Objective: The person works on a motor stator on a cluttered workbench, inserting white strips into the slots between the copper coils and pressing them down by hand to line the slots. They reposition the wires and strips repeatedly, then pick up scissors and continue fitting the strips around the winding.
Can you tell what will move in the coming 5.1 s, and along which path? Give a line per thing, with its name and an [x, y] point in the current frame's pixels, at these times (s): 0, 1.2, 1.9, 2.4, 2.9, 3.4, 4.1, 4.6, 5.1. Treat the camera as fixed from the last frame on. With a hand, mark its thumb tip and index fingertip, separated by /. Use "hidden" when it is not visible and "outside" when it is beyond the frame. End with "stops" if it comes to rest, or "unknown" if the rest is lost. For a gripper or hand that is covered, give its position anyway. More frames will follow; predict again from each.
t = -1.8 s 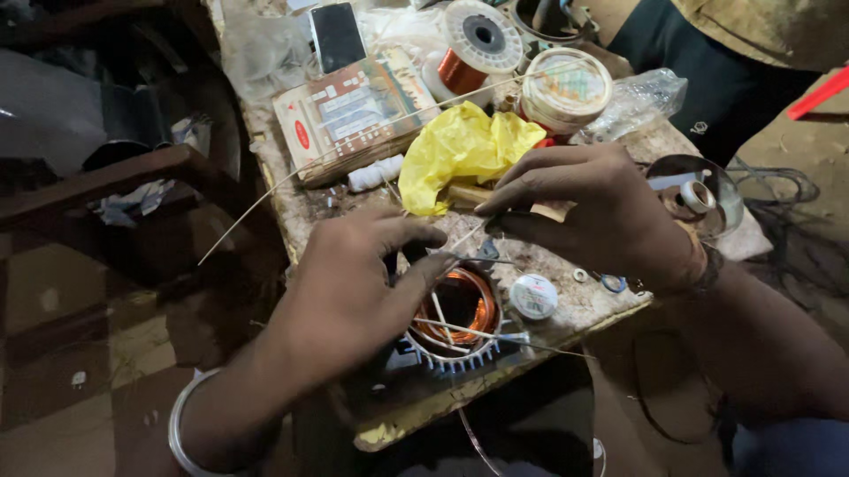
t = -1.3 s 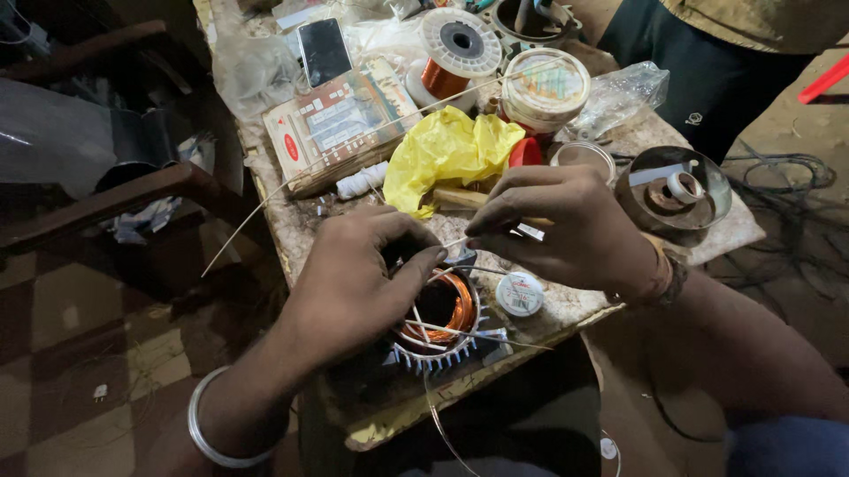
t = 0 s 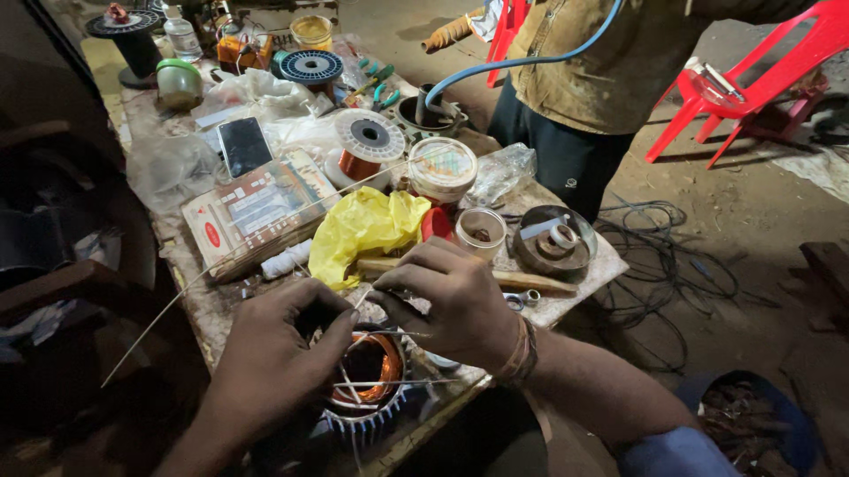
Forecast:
blue-handled scissors: outside outside outside outside [500, 196] [560, 175] [486, 188] [457, 169] [466, 170]
white insulation sleeve: [363, 298] [333, 235] [366, 210] [374, 201] [401, 153] [398, 120] [420, 127] [422, 116] [441, 93]
left hand: [349, 323]/[340, 312] [321, 238]/[322, 232] [352, 218]/[351, 208] [355, 209]/[350, 200] [397, 179]/[393, 173] [397, 147]/[393, 144] [408, 146]/[405, 153] [409, 137]/[406, 142] [428, 101]/[410, 79]
right hand: [379, 305]/[381, 288] [345, 236]/[342, 221] [379, 215]/[379, 203] [420, 187]/[416, 171] [527, 234]/[530, 221] [564, 207]/[563, 200] [510, 243]/[508, 234] [484, 217]/[481, 211] [493, 206]/[492, 200]

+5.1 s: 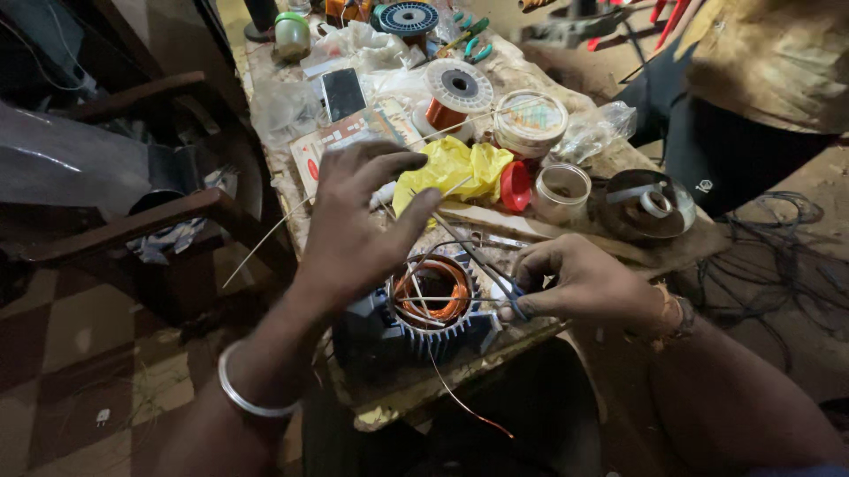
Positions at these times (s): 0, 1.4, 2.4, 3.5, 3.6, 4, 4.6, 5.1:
blue-handled scissors: [486, 268] [503, 144] [503, 144] [503, 144] hidden hidden hidden hidden
white insulation sleeve: [454, 188] [435, 160] [461, 145] [479, 127] [479, 127] [480, 130] [472, 119] [469, 112]
left hand: [433, 202]/[416, 167] [433, 169]/[428, 156] [447, 161]/[442, 147] [468, 138]/[466, 123] [468, 138]/[465, 124] [467, 139]/[464, 126] [469, 125]/[467, 109] [465, 122]/[464, 104]
right hand: [515, 316]/[517, 303] [511, 183]/[503, 144] [483, 142]/[481, 124] [493, 121]/[491, 110] [495, 118]/[492, 107] [493, 125]/[498, 113] [485, 130]/[478, 107] [479, 120]/[480, 101]

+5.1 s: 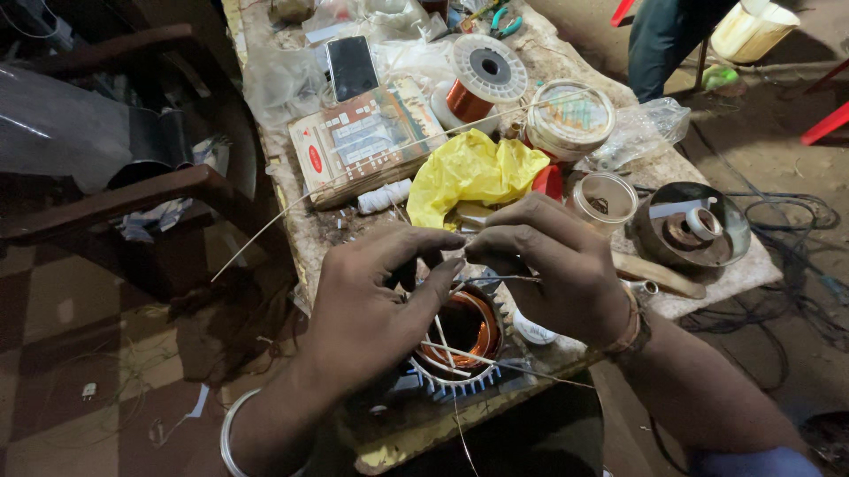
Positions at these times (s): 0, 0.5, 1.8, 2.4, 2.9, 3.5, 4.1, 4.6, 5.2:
white insulation sleeve: [463, 248] [457, 249] [509, 259] [503, 255] [498, 254] [506, 250] [481, 249] [485, 269] [481, 271]
left hand: [454, 271]/[455, 241] [450, 255]/[445, 246] [490, 263]/[493, 250] [491, 264]/[488, 250] [487, 262]/[483, 247] [496, 257]/[490, 238] [461, 234]/[473, 224] [479, 281]/[470, 261] [458, 307]/[454, 279]
right hand: [478, 257]/[480, 237] [507, 251]/[507, 226] [532, 262]/[538, 239] [516, 258]/[527, 239] [507, 255]/[522, 239] [522, 244]/[532, 250] [532, 223]/[540, 217] [512, 272]/[505, 248] [509, 273]/[500, 247]

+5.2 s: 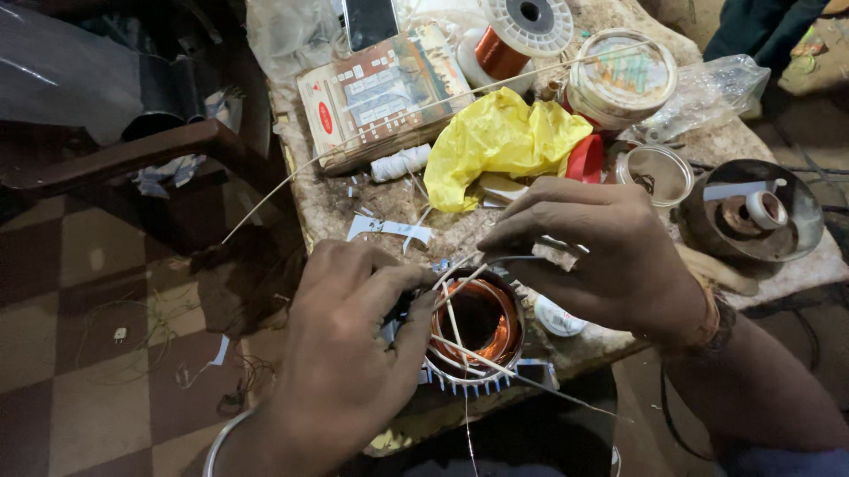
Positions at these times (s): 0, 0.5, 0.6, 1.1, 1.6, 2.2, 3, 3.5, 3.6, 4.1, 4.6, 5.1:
white insulation sleeve: [458, 266] [449, 244] [449, 239] [441, 245] [448, 250] [461, 249] [455, 249] [459, 261] [460, 263] [456, 266] [485, 275] [506, 286]
thin copper lead wire: hidden hidden hidden hidden hidden hidden hidden hidden hidden hidden [610, 225] [520, 417]
left hand: [429, 307]/[425, 274] [419, 299]/[409, 273] [417, 298]/[408, 270] [412, 301]/[402, 274] [409, 301]/[399, 281] [417, 296]/[416, 272] [424, 283]/[423, 256] [428, 289]/[430, 262] [424, 290]/[428, 263] [417, 293]/[424, 269] [440, 307]/[447, 262] [463, 310]/[477, 261]
right hand: [491, 270]/[480, 239] [502, 214]/[513, 209] [489, 264]/[498, 250] [457, 280]/[453, 250] [470, 265]/[466, 245] [503, 295]/[490, 256] [472, 255]/[479, 231] [475, 272]/[479, 248] [487, 273]/[493, 247] [484, 281]/[479, 254] [533, 298]/[501, 277] [533, 309]/[503, 287]

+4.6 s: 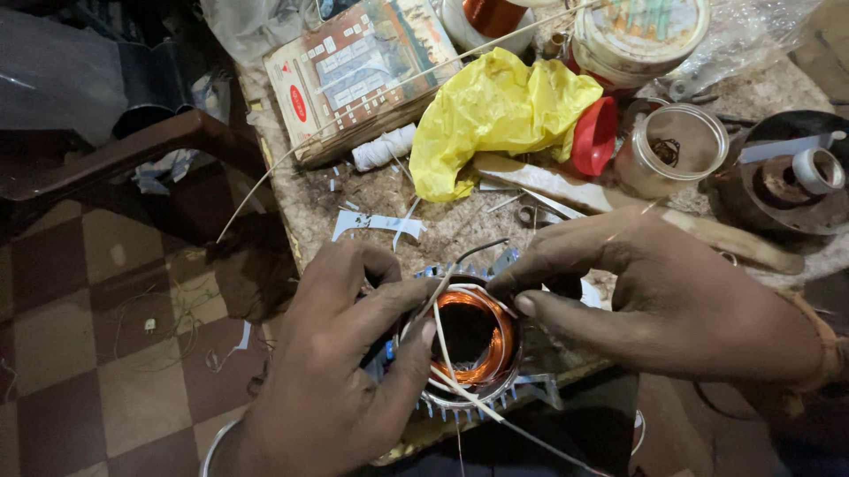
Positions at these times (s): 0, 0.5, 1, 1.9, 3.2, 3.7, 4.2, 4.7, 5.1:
white insulation sleeve: [478, 290] [503, 303] [515, 322] [532, 337] [550, 304] [550, 302] [543, 312] hidden hidden
thin copper lead wire: [630, 224] [522, 463] outside [651, 417] hidden [691, 377] [695, 374] [628, 272] [630, 318]
left hand: [425, 333]/[431, 279] [452, 336]/[467, 275] [456, 343]/[481, 287] [474, 352]/[511, 296] [501, 336]/[527, 280] [496, 345]/[513, 288] [499, 337]/[498, 277] [531, 320]/[530, 260] [582, 322]/[594, 290]
right hand: [537, 314]/[498, 289] [537, 329]/[500, 302] [549, 335]/[515, 317] [554, 367]/[545, 340] [595, 347]/[563, 333] [598, 342]/[581, 329] [611, 340]/[593, 300] [610, 317]/[605, 293] [676, 341]/[683, 320]

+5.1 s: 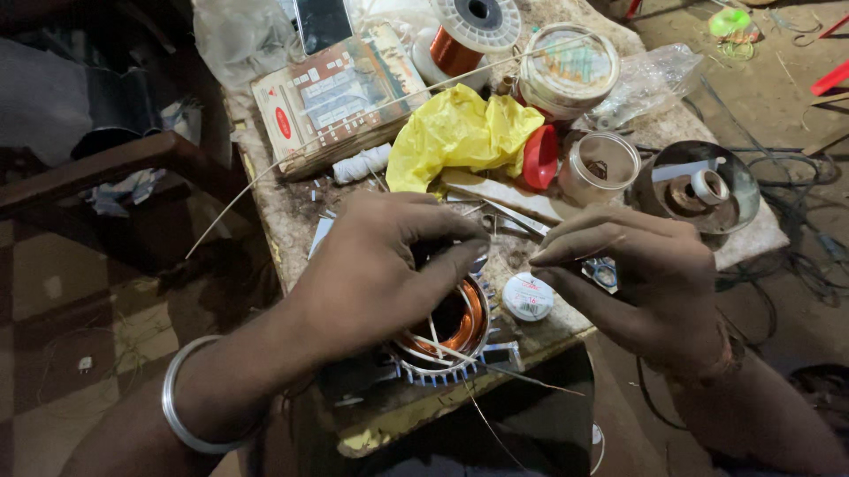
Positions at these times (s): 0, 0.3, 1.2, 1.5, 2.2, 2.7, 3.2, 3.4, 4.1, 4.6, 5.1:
thin copper lead wire: [517, 261] [515, 246] [586, 208] [601, 186] [574, 219] [576, 251] [578, 286] [610, 306] [614, 438] outside outside
left hand: [477, 252]/[485, 232] [485, 253]/[492, 242] [513, 267]/[515, 257] [506, 244]/[504, 244] [524, 262]/[521, 256] [528, 247]/[525, 244] [525, 252]/[525, 246] [528, 252]/[521, 245] [491, 269]/[477, 212] outside outside
right hand: [546, 273]/[545, 253] [541, 250]/[543, 227] [566, 231]/[551, 225] [564, 218]/[559, 206] [621, 197]/[601, 197] [651, 354]/[649, 329] [609, 373]/[588, 362] [647, 341]/[646, 321] outside/[704, 471] outside outside

